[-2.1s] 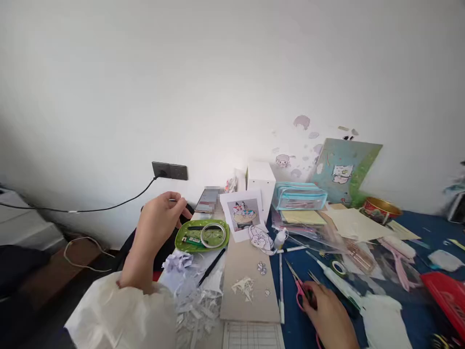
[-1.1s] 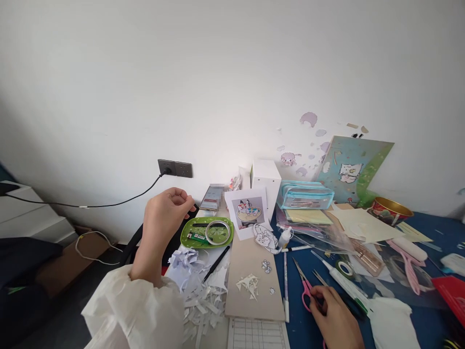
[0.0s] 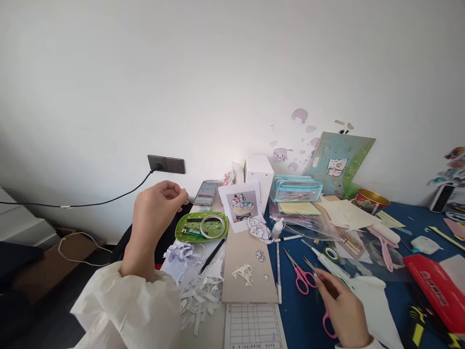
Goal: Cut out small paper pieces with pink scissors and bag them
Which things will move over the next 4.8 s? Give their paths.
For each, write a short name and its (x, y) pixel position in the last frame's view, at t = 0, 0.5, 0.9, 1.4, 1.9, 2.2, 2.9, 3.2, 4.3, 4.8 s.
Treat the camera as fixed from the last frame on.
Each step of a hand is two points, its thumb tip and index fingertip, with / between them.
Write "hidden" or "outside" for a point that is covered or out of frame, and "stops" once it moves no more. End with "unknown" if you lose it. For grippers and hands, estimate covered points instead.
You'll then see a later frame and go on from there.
pink-handled scissors: (322, 289) (298, 268) (307, 266) stops
tiny printed paper cutout: (265, 277) (265, 277) (265, 277) (265, 277) (268, 271) (278, 241) (272, 225) (272, 228) (271, 235) (261, 229)
left hand: (186, 194)/(182, 198) (189, 194)/(185, 199) (193, 192)/(189, 198) (198, 194)/(192, 198) (204, 195)/(198, 199) (266, 232)/(263, 248) (271, 229)/(275, 235) (332, 340)/outside (272, 236)/(270, 238) (266, 228)/(266, 234)
right hand: (316, 276)/(313, 271) (285, 240)/(286, 239) (272, 266)/(269, 263) (271, 277)/(267, 272) (270, 272)/(270, 273) (288, 251)/(283, 244) (310, 259)/(306, 256) (301, 248)/(297, 245) (300, 267)/(302, 261) (307, 262)/(301, 258)

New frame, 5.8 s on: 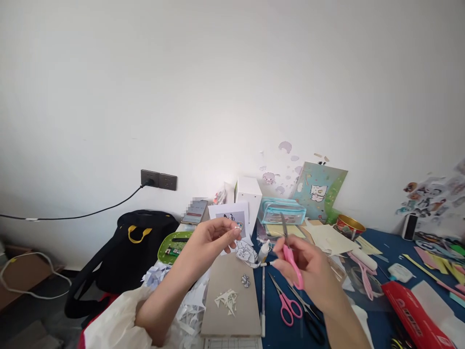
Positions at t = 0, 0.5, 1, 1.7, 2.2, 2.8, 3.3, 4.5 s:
pink-handled scissors: (289, 255) (264, 238) (265, 240) (266, 248) (255, 265) stops
tiny printed paper cutout: (238, 229) (246, 232) (249, 237) (239, 230) (236, 229) stops
left hand: (244, 229)/(240, 237) (247, 233)/(242, 242) (252, 240)/(248, 251) (244, 230)/(240, 237) (242, 229)/(235, 238) stops
right hand: (271, 258)/(275, 254) (248, 234)/(251, 238) (248, 235)/(254, 245) (245, 249)/(253, 249) (243, 280)/(238, 269) (241, 276)/(230, 275) (242, 277)/(230, 277) (246, 272)/(240, 277)

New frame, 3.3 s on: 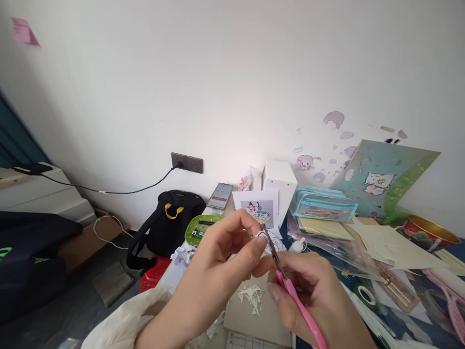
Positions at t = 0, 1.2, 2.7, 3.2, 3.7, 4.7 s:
tiny printed paper cutout: (262, 234) (262, 233) (267, 245) (266, 247) (266, 244) (268, 249)
left hand: (269, 236)/(259, 250) (269, 234)/(260, 248) (281, 248)/(265, 261) (277, 256)/(265, 263) (277, 249)/(265, 259) (276, 247)/(266, 258)
right hand: (270, 297)/(253, 295) (275, 288)/(267, 296) unknown

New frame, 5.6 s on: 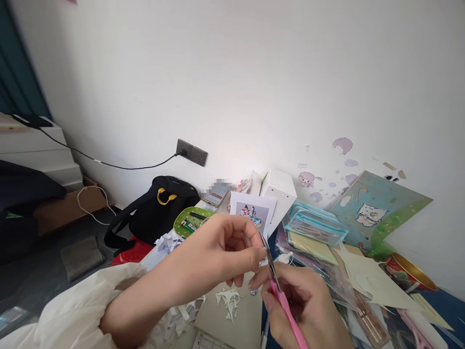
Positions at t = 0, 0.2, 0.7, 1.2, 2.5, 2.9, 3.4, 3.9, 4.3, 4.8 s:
pink-handled scissors: (278, 291) (278, 292) (277, 286) (275, 284) (277, 288) (278, 289) (278, 270) (281, 266) (297, 262) (299, 265)
tiny printed paper cutout: (264, 251) (264, 252) (266, 244) (266, 242) (265, 247) (264, 247) (261, 238) (260, 229) (259, 228) (275, 241)
left hand: (268, 256)/(258, 262) (264, 260)/(257, 263) (270, 243)/(263, 252) (269, 241)/(263, 250) (272, 255)/(259, 259) (270, 255)/(258, 261) (267, 240)/(255, 248) (269, 232)/(263, 239) (269, 230)/(262, 238) (280, 246)/(277, 253)
right hand: (262, 302)/(255, 302) (261, 306)/(256, 304) (259, 294)/(248, 288) (256, 291)/(248, 287) (258, 299)/(249, 294) (261, 300)/(252, 298) (259, 284)/(257, 283) (277, 269)/(265, 279) (283, 261)/(274, 267) (275, 247)/(274, 261)

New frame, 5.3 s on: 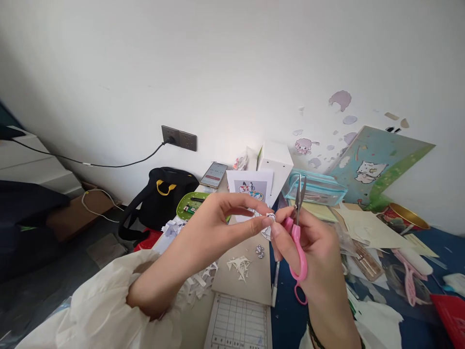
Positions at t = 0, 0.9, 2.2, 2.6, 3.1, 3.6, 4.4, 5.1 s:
pink-handled scissors: (296, 236) (289, 227) (293, 264) (291, 262) (294, 261) (290, 244) (290, 238) (295, 239)
tiny printed paper cutout: (271, 217) (260, 215) (257, 220) (256, 220) (257, 223) (260, 225) (267, 216) (266, 220)
left hand: (273, 221)/(274, 222) (266, 222)/(260, 223) (265, 225)/(257, 238) (265, 226)/(256, 236) (263, 226)/(253, 239) (269, 230)/(260, 235) (272, 216)/(265, 228) (271, 218)/(262, 233)
right hand: (268, 225)/(277, 236) (260, 219)/(268, 234) (274, 278)/(260, 274) (273, 274)/(256, 271) (276, 271)/(266, 269) (268, 239)/(260, 225) (267, 231)/(272, 221) (270, 233)/(267, 222)

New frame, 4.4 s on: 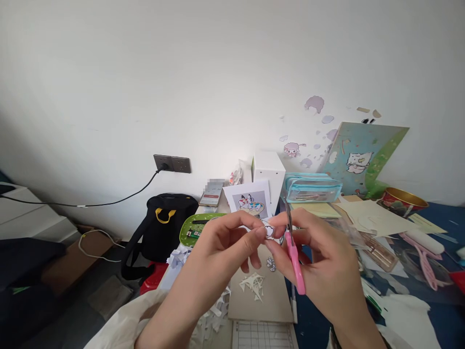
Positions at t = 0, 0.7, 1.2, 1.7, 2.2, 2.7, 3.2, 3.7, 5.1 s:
pink-handled scissors: (293, 248) (297, 249) (291, 251) (292, 253) (300, 242) (299, 269) (300, 275) (300, 274) (296, 274)
tiny printed paper cutout: (267, 230) (267, 234) (261, 230) (261, 236) (269, 241) (250, 227) (249, 232) (248, 231) (246, 229)
left hand: (272, 230)/(268, 243) (271, 232)/(265, 248) (267, 230)/(261, 241) (268, 239)/(260, 249) (276, 242)/(273, 260) (258, 231)/(255, 238) (258, 230)/(250, 248) (255, 234)/(250, 248) (252, 227)/(244, 243)
right hand: (271, 244)/(273, 235) (274, 246)/(268, 237) (265, 259)/(272, 255) (264, 259)/(267, 258) (271, 235)/(277, 248) (276, 287)/(269, 274) (278, 298)/(266, 282) (280, 290)/(273, 290) (275, 285)/(272, 278)

